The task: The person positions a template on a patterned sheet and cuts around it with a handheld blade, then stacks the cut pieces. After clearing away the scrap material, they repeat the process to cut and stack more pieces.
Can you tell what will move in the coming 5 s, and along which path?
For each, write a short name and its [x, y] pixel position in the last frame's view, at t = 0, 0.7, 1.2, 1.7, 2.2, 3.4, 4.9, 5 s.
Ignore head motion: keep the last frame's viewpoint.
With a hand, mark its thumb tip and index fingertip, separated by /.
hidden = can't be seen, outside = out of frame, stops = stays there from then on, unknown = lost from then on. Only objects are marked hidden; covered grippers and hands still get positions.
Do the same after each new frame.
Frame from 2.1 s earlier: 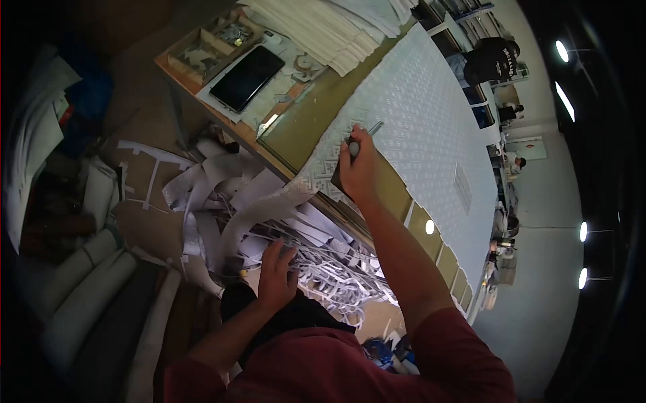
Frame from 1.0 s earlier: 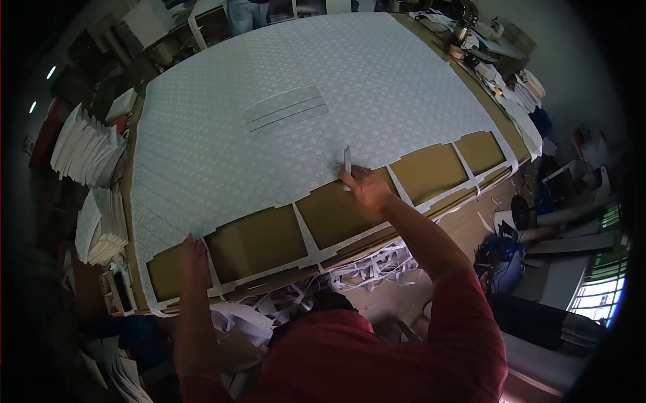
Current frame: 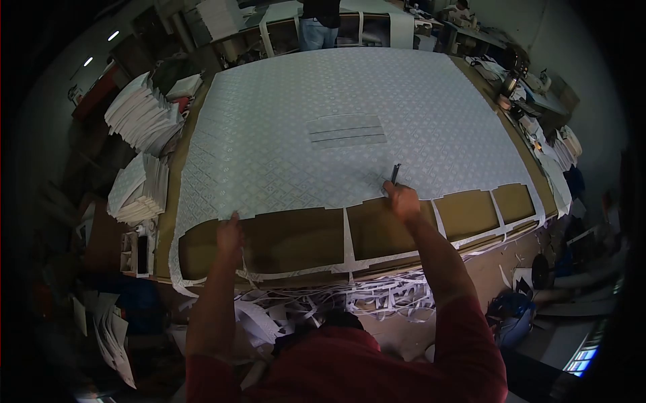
large white patterned sheet: [338, 113] [326, 93] [289, 108] [334, 110] [331, 141] stops
clear template with black lines: [346, 131] [346, 131] [346, 131] [346, 131] [346, 131] [229, 201] [209, 210] [208, 210]
cutting blade with grey handle: [393, 178] [397, 177] [401, 182] [401, 178] [390, 157] [245, 192] [245, 205] [243, 205]
left hand: [236, 213]/[236, 223] [236, 223]/[236, 235] [247, 226]/[255, 238] [243, 233]/[248, 245] [243, 243]/[241, 248] [182, 226]/[174, 213] [188, 233]/[183, 214] [187, 232]/[181, 212]
right hand: [391, 194]/[388, 188] [398, 193]/[388, 182] [401, 196]/[391, 182] [396, 196]/[393, 179] [385, 172]/[382, 158] [237, 209]/[240, 192] [237, 227]/[236, 207] [236, 225]/[236, 206]

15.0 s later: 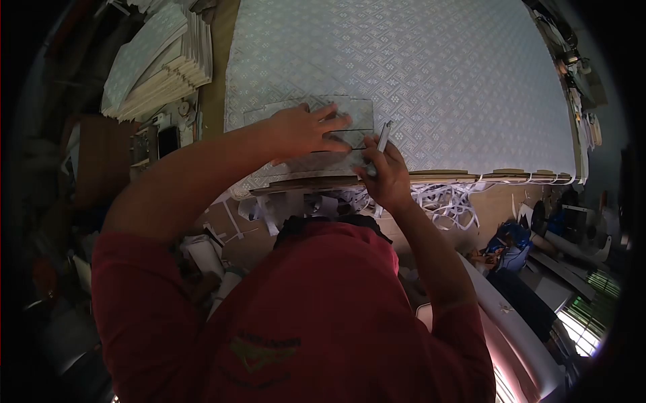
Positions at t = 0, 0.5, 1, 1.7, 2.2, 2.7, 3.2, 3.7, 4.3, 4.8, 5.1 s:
cutting blade with grey handle: [380, 147] [381, 144] [381, 145] [404, 179] [400, 163] [396, 164] [395, 164] [391, 168] [325, 173] [323, 202] [396, 182]
right hand: [358, 170]/[366, 154] [358, 170]/[366, 150] [358, 168]/[368, 151] [395, 184]/[395, 175] [395, 170]/[394, 163] [392, 170]/[391, 165] [391, 169]/[390, 165] [382, 170]/[381, 167] [319, 176]/[318, 172] [318, 204]/[314, 198] [390, 185]/[391, 176]

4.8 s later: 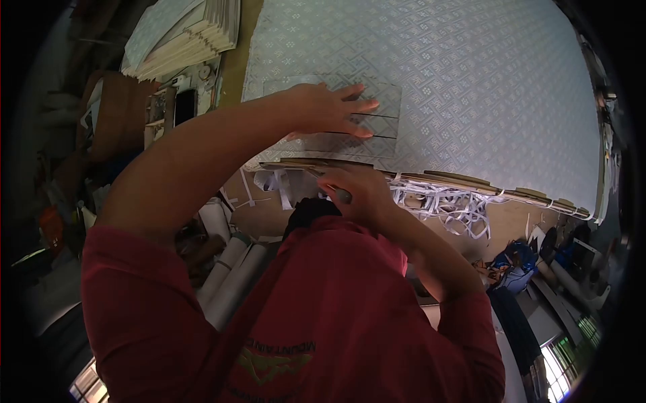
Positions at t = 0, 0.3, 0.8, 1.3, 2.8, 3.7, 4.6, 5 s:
cutting blade with grey handle: [331, 187] [413, 181] [415, 180] [407, 172] [408, 150] [414, 110] [424, 81] [410, 81]
left hand: [298, 126]/[365, 136] [296, 128]/[367, 135] [295, 125]/[367, 138] [293, 122]/[366, 137] [297, 121]/[365, 132] [352, 142]/[374, 122] [334, 122]/[364, 132] [335, 118]/[365, 131]
right hand: [326, 189]/[323, 182] [406, 183]/[409, 173] [408, 177]/[414, 174] [401, 167]/[409, 168] [401, 144]/[410, 145] [406, 106]/[412, 107] [419, 86]/[420, 82] [404, 84]/[404, 80]

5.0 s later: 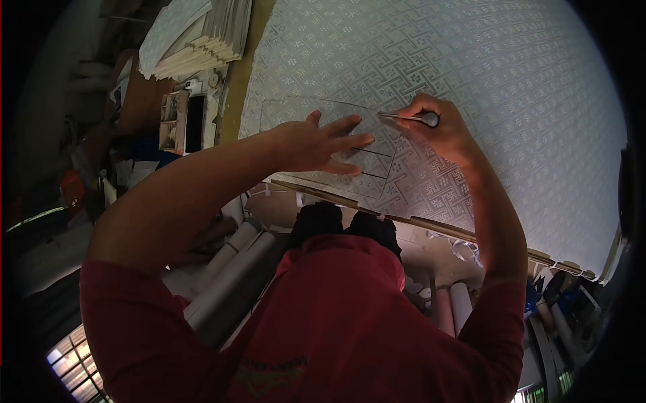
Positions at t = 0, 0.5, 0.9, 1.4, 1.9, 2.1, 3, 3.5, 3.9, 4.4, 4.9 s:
cutting blade with grey handle: [412, 118] [417, 127] [391, 138] [380, 132] [385, 133] [398, 126] [347, 93] [298, 87] [296, 82] [276, 71] [279, 70]
left hand: [326, 149]/[356, 166] [326, 152]/[357, 169] [344, 167]/[369, 152] [333, 173]/[356, 172] [341, 170]/[360, 170] [333, 166]/[358, 169] [336, 169]/[362, 168] [353, 178]/[368, 142] [346, 169]/[369, 155] [348, 182]/[372, 153] [331, 176]/[363, 168]
right hand: [403, 121]/[405, 117] [407, 127]/[411, 121] [386, 132]/[394, 129] [373, 126]/[382, 126] [375, 129]/[385, 127] [387, 126]/[393, 120] [339, 101]/[339, 93] [292, 95]/[295, 88] [295, 89]/[293, 84] [283, 79]/[278, 77] [280, 82]/[277, 77]

